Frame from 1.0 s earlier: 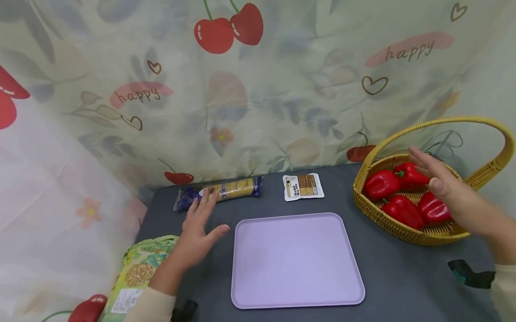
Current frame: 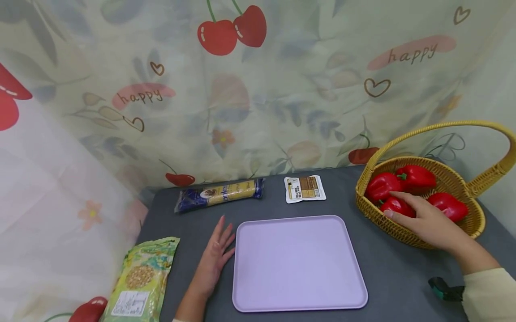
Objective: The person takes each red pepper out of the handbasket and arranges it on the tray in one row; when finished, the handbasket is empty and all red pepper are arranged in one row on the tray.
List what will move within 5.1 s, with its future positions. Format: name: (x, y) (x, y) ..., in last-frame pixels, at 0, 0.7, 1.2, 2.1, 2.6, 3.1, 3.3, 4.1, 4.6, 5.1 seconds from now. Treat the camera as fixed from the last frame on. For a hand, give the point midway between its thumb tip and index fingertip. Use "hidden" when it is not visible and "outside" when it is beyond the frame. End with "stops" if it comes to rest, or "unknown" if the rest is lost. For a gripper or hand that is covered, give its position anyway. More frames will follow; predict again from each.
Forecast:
red bell pepper: (398, 208) (401, 207) (400, 202) (356, 200) (312, 217) (280, 229) (271, 231) (247, 226) stops
left hand: (223, 223) (238, 244) stops
right hand: (384, 202) (389, 203) (394, 195) (354, 197) (312, 214) (280, 225) (271, 226) (249, 223) (247, 220) (249, 216)

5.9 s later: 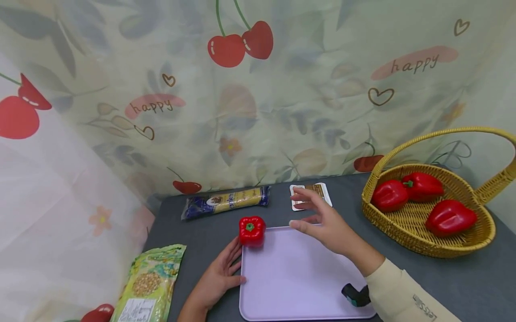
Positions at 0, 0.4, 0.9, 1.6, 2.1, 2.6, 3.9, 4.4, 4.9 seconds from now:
red bell pepper: (389, 195) (389, 195) (389, 195) (389, 195) (389, 195) (388, 196) (390, 192) (394, 190) (399, 189)
right hand: (291, 204) (323, 196) (367, 181) (405, 170) (403, 174) (388, 190) (387, 185) (393, 182) (398, 183)

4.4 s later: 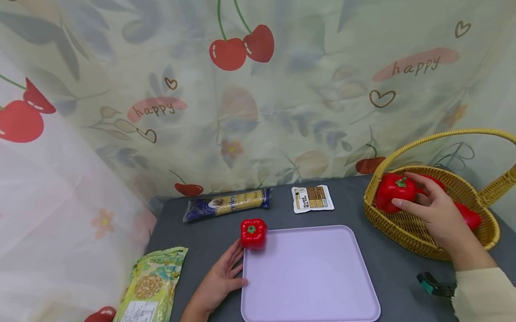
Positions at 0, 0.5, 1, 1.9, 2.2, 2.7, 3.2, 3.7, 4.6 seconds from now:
red bell pepper: (396, 192) (401, 191) (372, 201) (311, 226) (298, 230) (287, 234) (281, 234) stops
right hand: (395, 184) (400, 185) (370, 196) (311, 221) (298, 226) (285, 230) (280, 231) (279, 229) (313, 208)

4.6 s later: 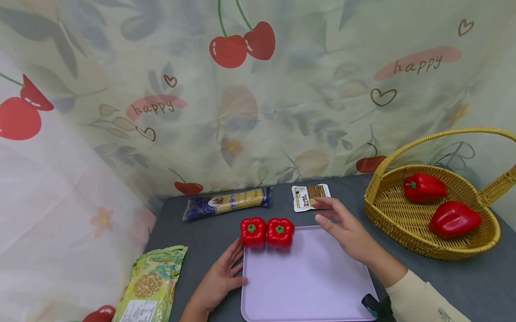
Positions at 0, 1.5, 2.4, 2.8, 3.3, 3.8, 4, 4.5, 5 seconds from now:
red bell pepper: (455, 219) (455, 219) (455, 219) (447, 213) (433, 206) (422, 212) (423, 212) (437, 205) (428, 200)
right hand: (314, 208) (430, 189) (467, 186) (444, 189) (423, 202) (415, 209) (419, 207) (428, 197) (416, 192)

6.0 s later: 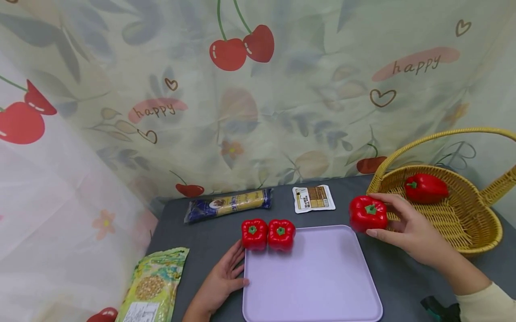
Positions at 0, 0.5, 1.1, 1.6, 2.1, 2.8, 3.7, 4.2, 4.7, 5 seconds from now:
red bell pepper: (368, 214) (340, 229) (315, 245) (313, 242) (309, 236) (309, 232) stops
right hand: (365, 211) (337, 227) (314, 240) (311, 238) (307, 233) (308, 229) (316, 218) (347, 203) (399, 182) (418, 175)

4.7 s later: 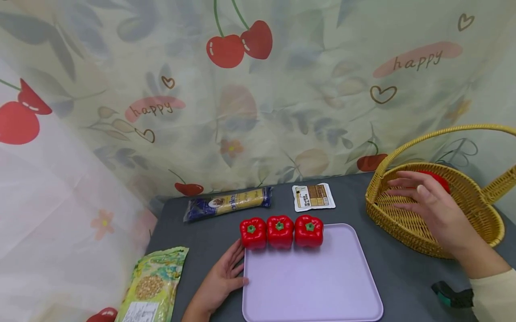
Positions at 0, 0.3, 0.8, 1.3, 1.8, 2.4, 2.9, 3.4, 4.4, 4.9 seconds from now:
red bell pepper: (436, 181) (436, 181) (436, 181) (436, 181) (425, 185) (421, 193) (421, 194) (420, 189) (423, 186) (414, 187)
right hand: (399, 180) (419, 173) (438, 165) (443, 166) (430, 169) (410, 187) (412, 190) (413, 186) (420, 179) (410, 180)

